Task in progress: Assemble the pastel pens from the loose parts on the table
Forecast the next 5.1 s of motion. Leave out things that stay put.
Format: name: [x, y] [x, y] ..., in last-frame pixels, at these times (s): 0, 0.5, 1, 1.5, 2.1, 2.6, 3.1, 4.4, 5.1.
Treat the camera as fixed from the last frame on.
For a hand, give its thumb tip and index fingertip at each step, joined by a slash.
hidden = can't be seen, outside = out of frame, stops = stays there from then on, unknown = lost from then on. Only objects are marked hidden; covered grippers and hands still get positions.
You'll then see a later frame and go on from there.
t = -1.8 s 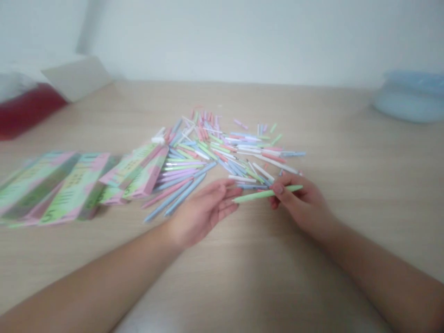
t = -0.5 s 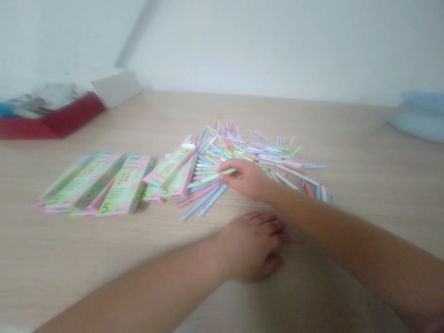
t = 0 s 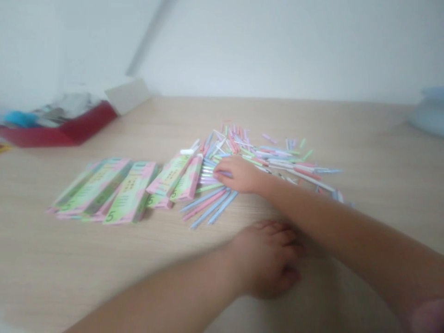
pile of pastel pen parts: [264, 157] [263, 155] [265, 163] [269, 159] [262, 145] [267, 147] [283, 148] [282, 150] [289, 151]
left hand: [302, 276]/[304, 249] [302, 276]/[298, 253] [285, 228]/[286, 208] [262, 202]/[253, 179] [263, 202]/[255, 184] [263, 202]/[255, 185] [261, 204]/[254, 185] stops
right hand: [215, 176]/[215, 177] [201, 153]/[197, 151] [226, 160]/[221, 158] [229, 149]/[225, 146] [197, 148]/[194, 149] [221, 150]/[219, 149] [253, 154]/[248, 153] [237, 166]/[237, 168] [262, 163]/[256, 166]

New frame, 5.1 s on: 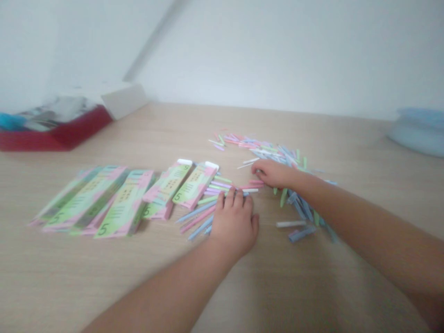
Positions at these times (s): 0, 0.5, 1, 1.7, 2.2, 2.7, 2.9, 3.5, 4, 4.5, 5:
white ink refill: hidden hidden hidden hidden hidden hidden hidden hidden hidden [315, 234] [317, 244]
short white pen tube: hidden hidden hidden hidden hidden [249, 148] [260, 164] [277, 195] [281, 224] [267, 199] [272, 201]
pile of pastel pen parts: [284, 164] [286, 162] [283, 160] [283, 160] [283, 160] [283, 160] [283, 160] [283, 160] [283, 160] [283, 160] [283, 173]
left hand: [257, 215]/[251, 197] [257, 215]/[251, 197] [258, 215]/[251, 197] [258, 214]/[252, 197] [258, 214]/[252, 196] [258, 214]/[253, 196] [258, 213]/[252, 196] [273, 218]/[275, 194] [271, 225]/[271, 228] [267, 219]/[266, 222] [267, 218]/[266, 223]
right hand: [259, 173]/[253, 176] [266, 176]/[254, 170] [258, 176]/[251, 172] [258, 170]/[253, 170] [246, 168]/[244, 169] [252, 154]/[249, 153] [261, 169]/[258, 168] [268, 197]/[265, 203] [297, 238]/[287, 239] [289, 232]/[276, 213] [278, 165]/[278, 158]

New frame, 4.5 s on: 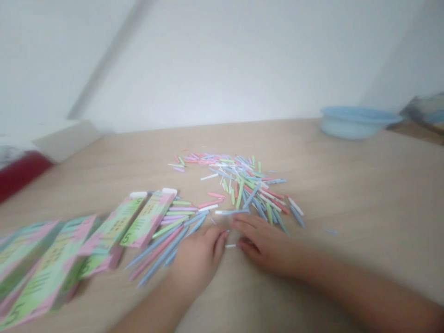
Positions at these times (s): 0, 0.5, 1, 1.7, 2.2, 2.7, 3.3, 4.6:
white ink refill: [234, 246] [236, 256] [236, 256] [236, 256] [236, 256] [230, 297] hidden [223, 207]
short white pen tube: [223, 213] [204, 204] stops
pile of pastel pen parts: [244, 183] [240, 182] [239, 178] [239, 182] [239, 183] [232, 181] [232, 181] [222, 172]
left hand: [222, 235]/[225, 237] [222, 234]/[225, 238] [222, 233]/[224, 242] [222, 233]/[227, 235] [223, 233]/[228, 234] [220, 230]/[224, 231] [220, 227]/[224, 232] [229, 235]/[234, 239]
right hand: [242, 243]/[230, 226] [236, 175]/[235, 169] [236, 174]/[235, 168] [247, 174]/[244, 173] [228, 178]/[226, 178] outside/[231, 317] [224, 234]/[214, 212] [199, 151]/[200, 146]

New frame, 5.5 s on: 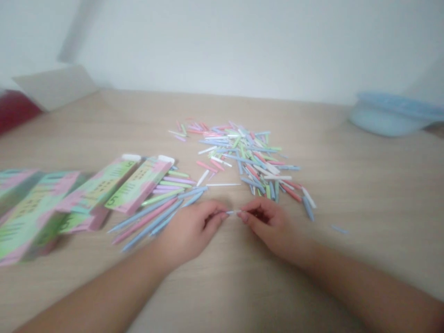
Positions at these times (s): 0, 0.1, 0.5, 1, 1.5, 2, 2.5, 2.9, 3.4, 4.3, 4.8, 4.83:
blue pen barrel: hidden hidden hidden hidden hidden hidden hidden hidden [245, 154] [241, 220] [252, 211] [252, 212]
small blue pen plunger: [233, 213] [232, 213] [232, 213] [232, 216] [232, 224] [228, 220] [232, 220] [232, 220] [231, 218] hidden hidden hidden
pile of pastel pen parts: [248, 155] [248, 155] [248, 155] [248, 155] [248, 155] [248, 155] [239, 146] [229, 148] [238, 148] stops
left hand: [225, 216]/[226, 220] [226, 216]/[226, 219] [226, 215]/[224, 221] [223, 216]/[223, 222] [230, 229]/[236, 222] [228, 222]/[226, 225] [228, 222]/[228, 227] [227, 223]/[229, 225] [228, 219]/[232, 211] [226, 219]/[232, 197] [232, 234]/[236, 204] [233, 235]/[236, 204]
right hand: [241, 213]/[241, 215] [241, 215]/[240, 217] [241, 215]/[240, 216] [241, 217]/[239, 219] [238, 227]/[234, 228] [254, 200]/[252, 184] [234, 203]/[224, 187] [225, 149]/[220, 150] [243, 158]/[238, 166] [241, 227]/[244, 233] [245, 217]/[243, 220] [244, 219]/[242, 220]

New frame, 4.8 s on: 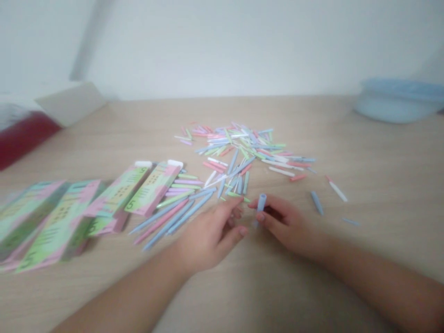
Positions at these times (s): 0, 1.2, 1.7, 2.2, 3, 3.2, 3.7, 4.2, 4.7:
blue pen barrel: [261, 208] [243, 231] [242, 232] [242, 231] [243, 230] [243, 231] [240, 232] [246, 234] [252, 235]
white ink refill: hidden hidden hidden hidden hidden hidden [228, 173] [270, 242] [271, 235]
left hand: [244, 231]/[244, 201] [242, 237]/[243, 233] [241, 237]/[242, 229] [243, 236]/[243, 228] [242, 237]/[242, 229] [242, 236]/[244, 228] [246, 240]/[246, 219] [257, 260]/[268, 250] [247, 236]/[250, 238]
right hand: [253, 215]/[251, 216] [251, 206]/[243, 209] [240, 182]/[239, 187] [245, 184]/[243, 181] [231, 182]/[234, 185] [231, 184]/[232, 184] [229, 184]/[233, 188] [260, 265]/[268, 270] [268, 244]/[274, 254]

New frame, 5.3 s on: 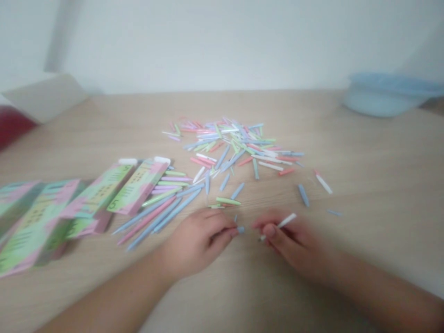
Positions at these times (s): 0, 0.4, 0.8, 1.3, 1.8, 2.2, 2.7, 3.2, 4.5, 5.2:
blue pen barrel: [239, 230] [240, 229] [237, 231] [236, 230] [237, 230] [239, 229] [235, 227] [231, 223] [214, 257] [211, 205]
white ink refill: [277, 227] [276, 230] [274, 225] [272, 224] [265, 228] [247, 238] [268, 213] [266, 218] [280, 241] [279, 221]
left hand: [234, 232]/[237, 233] [233, 232]/[236, 236] [230, 227]/[235, 231] [229, 224]/[233, 230] [233, 229]/[235, 233] [238, 244]/[239, 238] [234, 231]/[232, 230] [233, 228]/[232, 223] [221, 260]/[219, 254] [212, 198]/[211, 190]
right hand: [266, 227]/[257, 237] [263, 234]/[265, 236] [265, 228]/[272, 228] [265, 225]/[271, 225] [266, 227]/[256, 232] [251, 243]/[245, 247] [264, 214]/[261, 215] [265, 221]/[259, 220] [276, 246]/[269, 243] [274, 224]/[268, 222]

